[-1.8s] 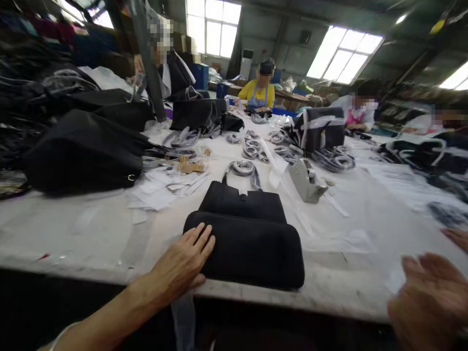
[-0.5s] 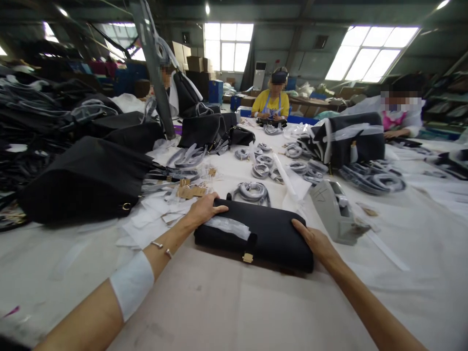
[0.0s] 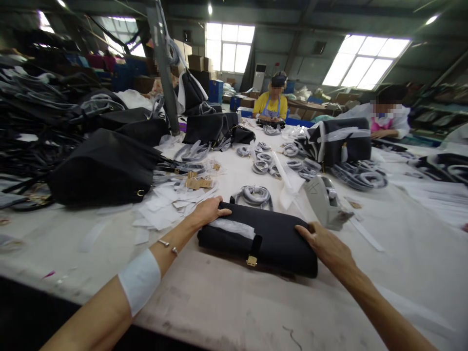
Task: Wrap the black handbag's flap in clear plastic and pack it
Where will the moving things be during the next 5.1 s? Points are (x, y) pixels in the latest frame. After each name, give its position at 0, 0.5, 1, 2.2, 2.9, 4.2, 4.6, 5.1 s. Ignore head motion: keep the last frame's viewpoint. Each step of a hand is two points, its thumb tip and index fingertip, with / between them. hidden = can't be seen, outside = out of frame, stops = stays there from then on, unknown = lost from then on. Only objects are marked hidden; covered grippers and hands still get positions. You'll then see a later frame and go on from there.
translucent plastic strip: (233, 227) (234, 228) (223, 240) (252, 238) (251, 239) (256, 243) (254, 237) (252, 237)
left hand: (230, 212)/(222, 207) (231, 206)/(223, 202) (209, 223)/(219, 221) (267, 242)/(262, 242) (263, 236)/(261, 229) (263, 274)/(263, 264) (263, 274)/(266, 259) (262, 269)/(266, 257)
right hand: (299, 228)/(303, 226) (255, 252)/(249, 235) (254, 252)/(248, 234) (264, 236)/(254, 227) (278, 236)/(279, 227) (302, 256)/(287, 251) (310, 255)/(297, 257) (262, 258)/(248, 246)

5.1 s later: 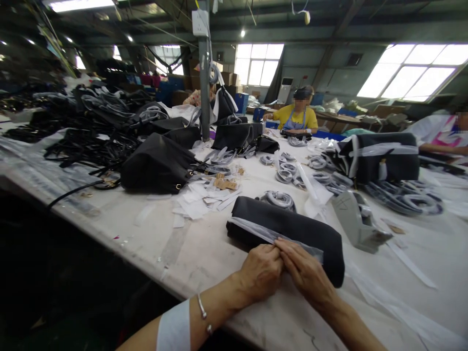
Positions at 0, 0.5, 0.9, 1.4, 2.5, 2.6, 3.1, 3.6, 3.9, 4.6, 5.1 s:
black handbag with gold clasp: (286, 239) (287, 236) (287, 234) (288, 234) (287, 234) (286, 234) (283, 232) (281, 230) stops
translucent plastic strip: (276, 238) (276, 236) (275, 232) (276, 232) (271, 230) (273, 230) (272, 232) (273, 232) (271, 232) (267, 230) (268, 230)
left hand: (285, 270)/(289, 259) (232, 221)/(235, 218) (232, 224)/(233, 220) (234, 223)/(232, 222) (271, 245)/(271, 242) (274, 242)/(277, 240) (284, 230)/(281, 228) (287, 232)/(285, 231) (287, 232)/(286, 232) (297, 266)/(309, 243) (296, 265)/(313, 247)
right hand: (287, 257)/(274, 244) (285, 260)/(276, 244) (288, 255)/(282, 237) (286, 255)/(282, 236) (286, 252)/(282, 237) (286, 252)/(282, 237) (288, 250)/(284, 240) (301, 239)/(301, 230) (304, 231)/(306, 234) (310, 236)/(309, 235) (370, 281)/(362, 285)

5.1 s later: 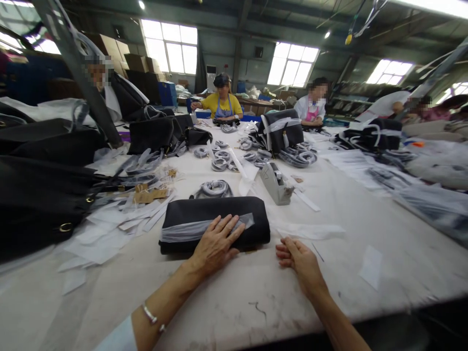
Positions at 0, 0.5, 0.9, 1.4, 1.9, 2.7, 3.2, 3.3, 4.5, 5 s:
translucent plastic strip: (309, 231) (305, 227) (304, 228) (270, 209) (255, 212) (242, 216) (235, 221) (230, 223) (237, 232) (235, 229)
left hand: (237, 249)/(246, 226) (235, 252)/(247, 229) (235, 252)/(247, 229) (238, 248)/(248, 229) (236, 251)/(244, 229) (233, 237)/(227, 211) (205, 218)/(214, 215) (205, 229)/(214, 215) (206, 233)/(202, 235) (213, 222)/(213, 228)
right hand: (285, 232)/(283, 237) (283, 220)/(280, 217) (294, 220)/(292, 217) (255, 226)/(252, 218) (241, 228)/(235, 216) (223, 242)/(216, 226) (220, 248)/(217, 223) (219, 248)/(217, 222) (206, 258)/(209, 220) (223, 224)/(216, 225)

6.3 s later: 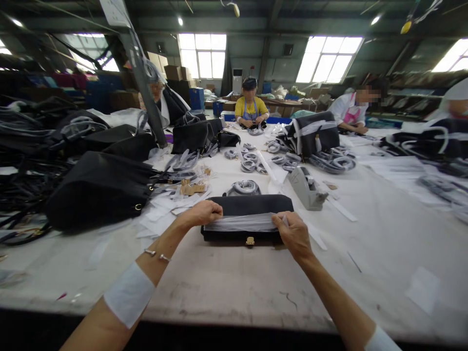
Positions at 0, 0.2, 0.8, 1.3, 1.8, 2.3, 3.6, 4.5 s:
left hand: (217, 217)/(218, 222) (217, 216)/(217, 222) (224, 221)/(223, 226) (265, 246)/(268, 225) (270, 244)/(275, 223) (271, 244)/(271, 219) (270, 244)/(270, 220) unknown
right hand: (275, 216)/(275, 221) (278, 215)/(280, 222) (277, 218)/(281, 223) (279, 219)/(282, 223) (304, 214)/(300, 219) (281, 223)/(284, 221) (287, 223)/(281, 216) (277, 228)/(278, 225)

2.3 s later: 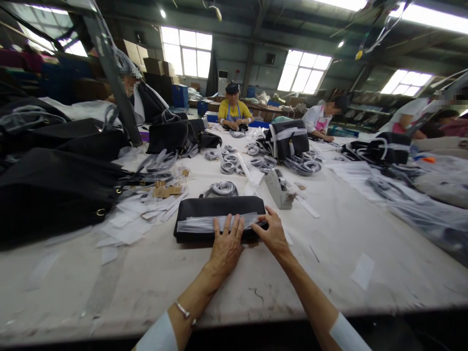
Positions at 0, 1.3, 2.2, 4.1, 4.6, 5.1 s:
right hand: (254, 223)/(256, 221) (259, 223)/(254, 216) (250, 228)/(251, 225) (285, 178)/(284, 181) (293, 190)/(291, 193) (290, 195)/(294, 192)

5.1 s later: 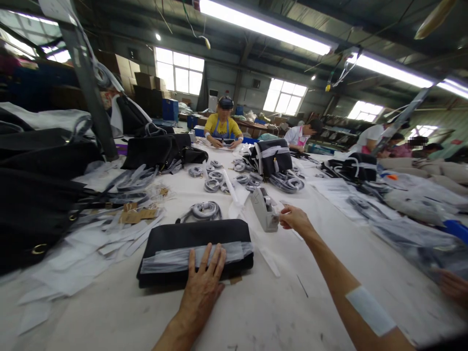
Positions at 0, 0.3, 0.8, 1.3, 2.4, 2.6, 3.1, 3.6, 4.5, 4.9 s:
right hand: (276, 217)/(280, 214) (276, 219)/(280, 222) (280, 237)/(284, 243) (234, 250)/(237, 249) (283, 208)/(283, 211) (273, 206)/(275, 210) (273, 204)/(273, 207) unknown

